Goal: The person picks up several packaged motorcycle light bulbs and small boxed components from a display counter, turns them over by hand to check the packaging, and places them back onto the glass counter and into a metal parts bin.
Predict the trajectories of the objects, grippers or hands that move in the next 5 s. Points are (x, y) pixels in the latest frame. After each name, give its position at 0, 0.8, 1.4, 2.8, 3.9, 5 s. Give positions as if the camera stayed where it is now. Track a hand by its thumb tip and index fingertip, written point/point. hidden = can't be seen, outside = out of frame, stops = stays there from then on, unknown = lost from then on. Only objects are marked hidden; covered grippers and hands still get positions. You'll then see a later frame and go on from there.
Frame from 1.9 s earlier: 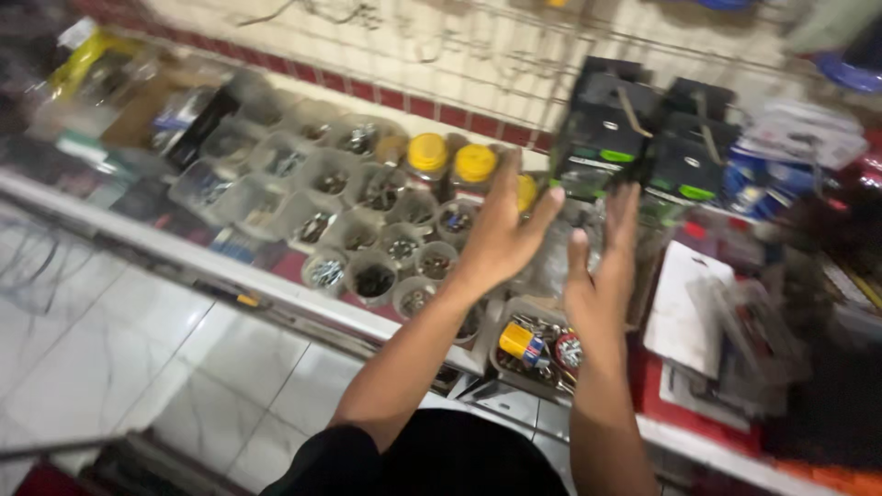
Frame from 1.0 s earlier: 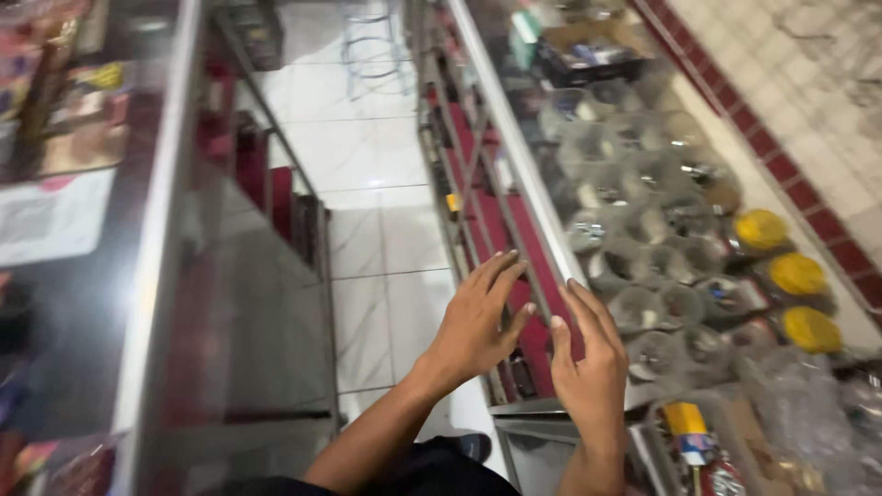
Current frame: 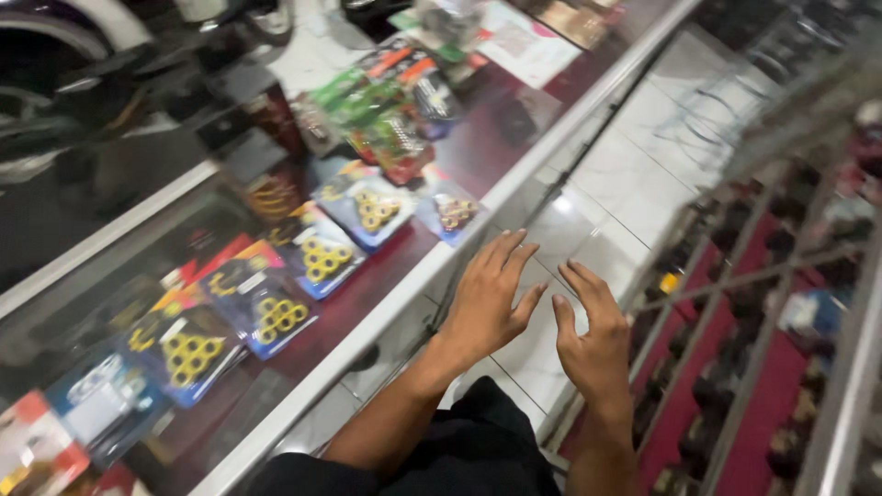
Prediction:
black hang-tab box with yellow spring picture: (262, 179) (262, 179) (257, 164) (297, 156) (488, 279) (801, 381)
left hand: (540, 287)/(533, 244) (358, 204)/(330, 181) (294, 176)/(256, 174) (333, 215)/(265, 174) (499, 311)/(466, 251) (853, 424)/(838, 328)
right hand: (559, 297)/(565, 265) (402, 210)/(380, 173) (308, 195)/(276, 151) (355, 199)/(332, 143) (508, 310)/(527, 263) (827, 437)/(874, 382)

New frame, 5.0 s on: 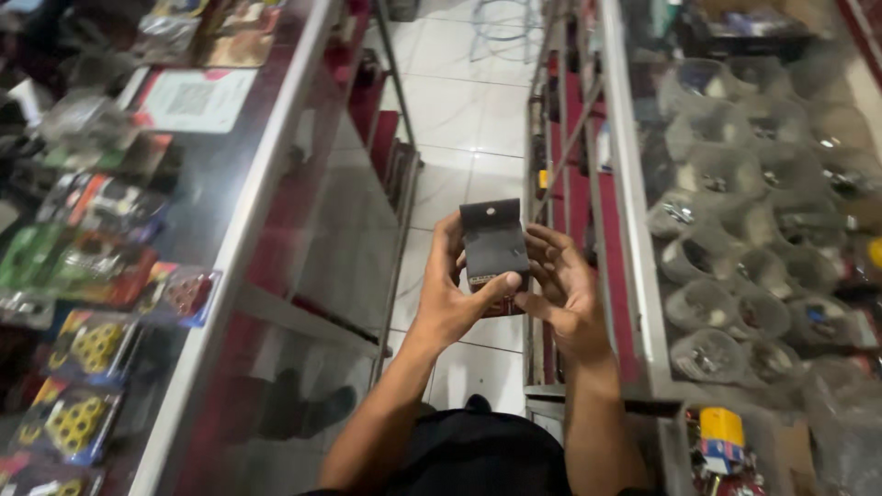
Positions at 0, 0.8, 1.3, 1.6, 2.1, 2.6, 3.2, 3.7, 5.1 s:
black hang-tab box with yellow spring picture: (495, 259) (596, 247) (653, 292) (690, 322) outside outside outside outside outside
left hand: (518, 278)/(471, 206) (626, 232)/(638, 188) (651, 236)/(700, 184) (689, 264)/(751, 216) outside outside outside outside outside
right hand: (516, 299)/(530, 227) (606, 250)/(642, 202) (639, 256)/(698, 231) (677, 277)/(743, 264) outside outside outside outside outside

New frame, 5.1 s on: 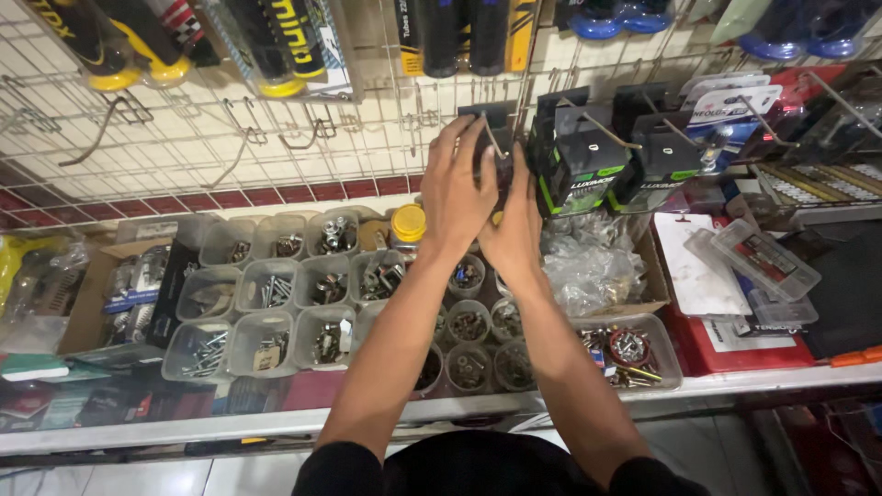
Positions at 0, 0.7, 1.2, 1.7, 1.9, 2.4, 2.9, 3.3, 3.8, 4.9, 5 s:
left hand: (489, 152)/(480, 120) (475, 207)/(451, 161) (449, 302)/(422, 263) (390, 421)/(341, 402) outside/(324, 493) outside outside unknown
right hand: (478, 204)/(521, 144) (492, 230)/(524, 170) (464, 308)/(456, 268) (407, 409)/(379, 378) (393, 475)/(360, 447) outside outside unknown

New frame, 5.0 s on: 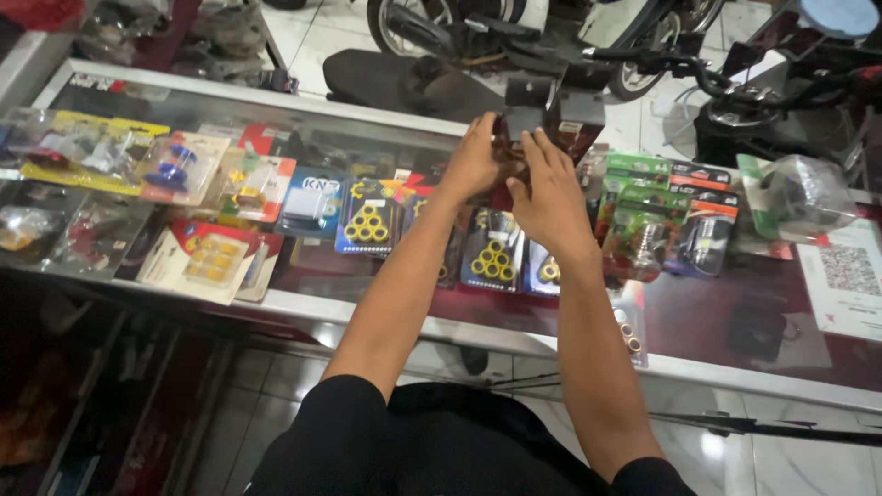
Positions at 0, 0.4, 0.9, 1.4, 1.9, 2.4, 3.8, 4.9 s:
black hang-tab box with yellow spring picture: (524, 121) (510, 134) (510, 123) (505, 203) (531, 264) (608, 315) outside outside
left hand: (519, 163)/(501, 121) (513, 161)/(488, 126) (506, 170)/(483, 111) (476, 202)/(489, 173) (533, 275)/(528, 235) (576, 376)/(578, 276) outside outside
right hand: (513, 185)/(529, 135) (501, 189)/(516, 134) (526, 190)/(560, 121) (503, 269)/(542, 198) (529, 327)/(553, 260) (563, 364)/(645, 304) outside outside

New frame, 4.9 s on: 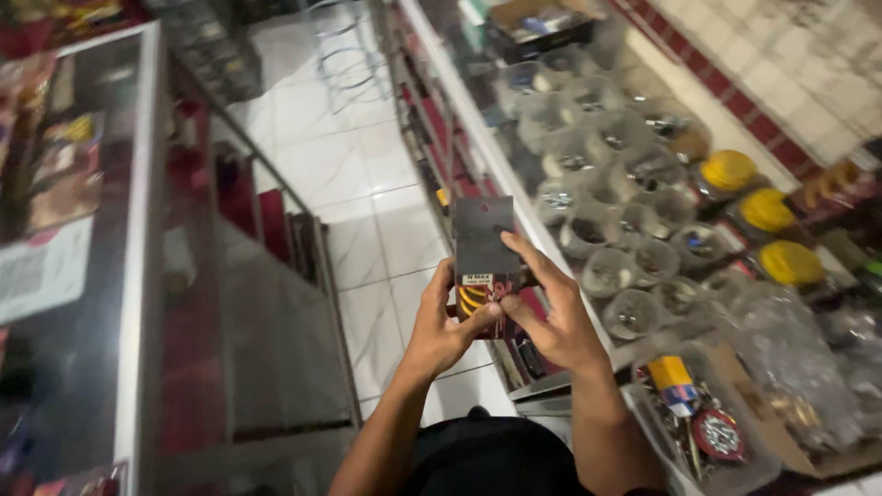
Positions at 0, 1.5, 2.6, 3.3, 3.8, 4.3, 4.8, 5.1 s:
black hang-tab box with yellow spring picture: (487, 266) (813, 178) (850, 178) (859, 179) (874, 171) (880, 168) outside outside
left hand: (500, 306)/(479, 264) (763, 196)/(820, 145) (827, 191)/outside (846, 204)/outside (850, 209)/outside (875, 186)/outside outside outside
right hand: (500, 300)/(510, 238) (748, 220)/(880, 198) (798, 221)/outside (802, 236)/outside (806, 238)/outside (814, 217)/outside (814, 201)/outside (819, 205)/outside

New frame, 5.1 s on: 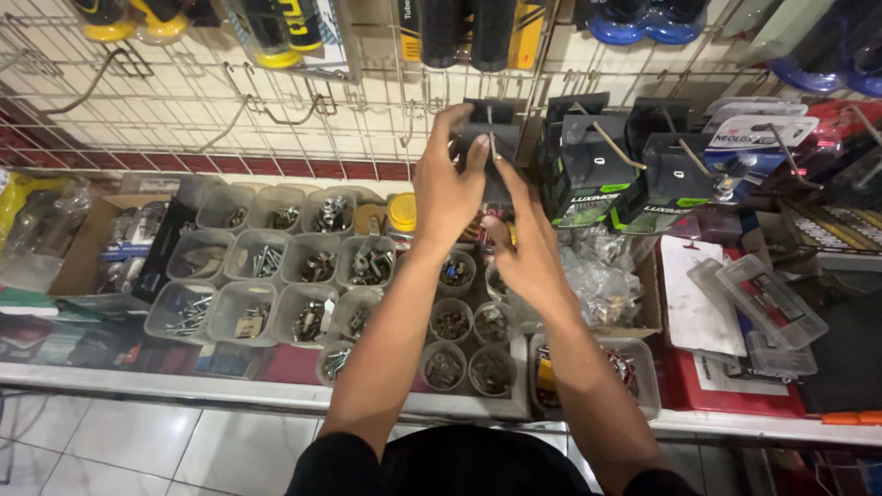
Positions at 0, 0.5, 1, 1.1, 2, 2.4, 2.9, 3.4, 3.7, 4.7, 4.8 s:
black hang-tab box with yellow spring picture: (489, 172) (487, 171) (490, 172) (490, 171) (483, 196) (483, 196) (483, 196) (483, 196) hidden hidden hidden
left hand: (484, 143)/(466, 110) (470, 169)/(468, 149) (468, 185)/(468, 165) (472, 185)/(468, 161) (401, 284)/(357, 232) (356, 313)/(302, 270) (373, 372)/(310, 340) (379, 467)/(306, 462) outside outside outside
right hand: (488, 222)/(504, 159) (488, 219)/(508, 179) (493, 220)/(503, 194) (492, 219)/(501, 196) (440, 293)/(444, 262) (383, 324)/(380, 286) (394, 370)/(382, 332) (409, 436)/(387, 404) outside/(329, 483) outside outside

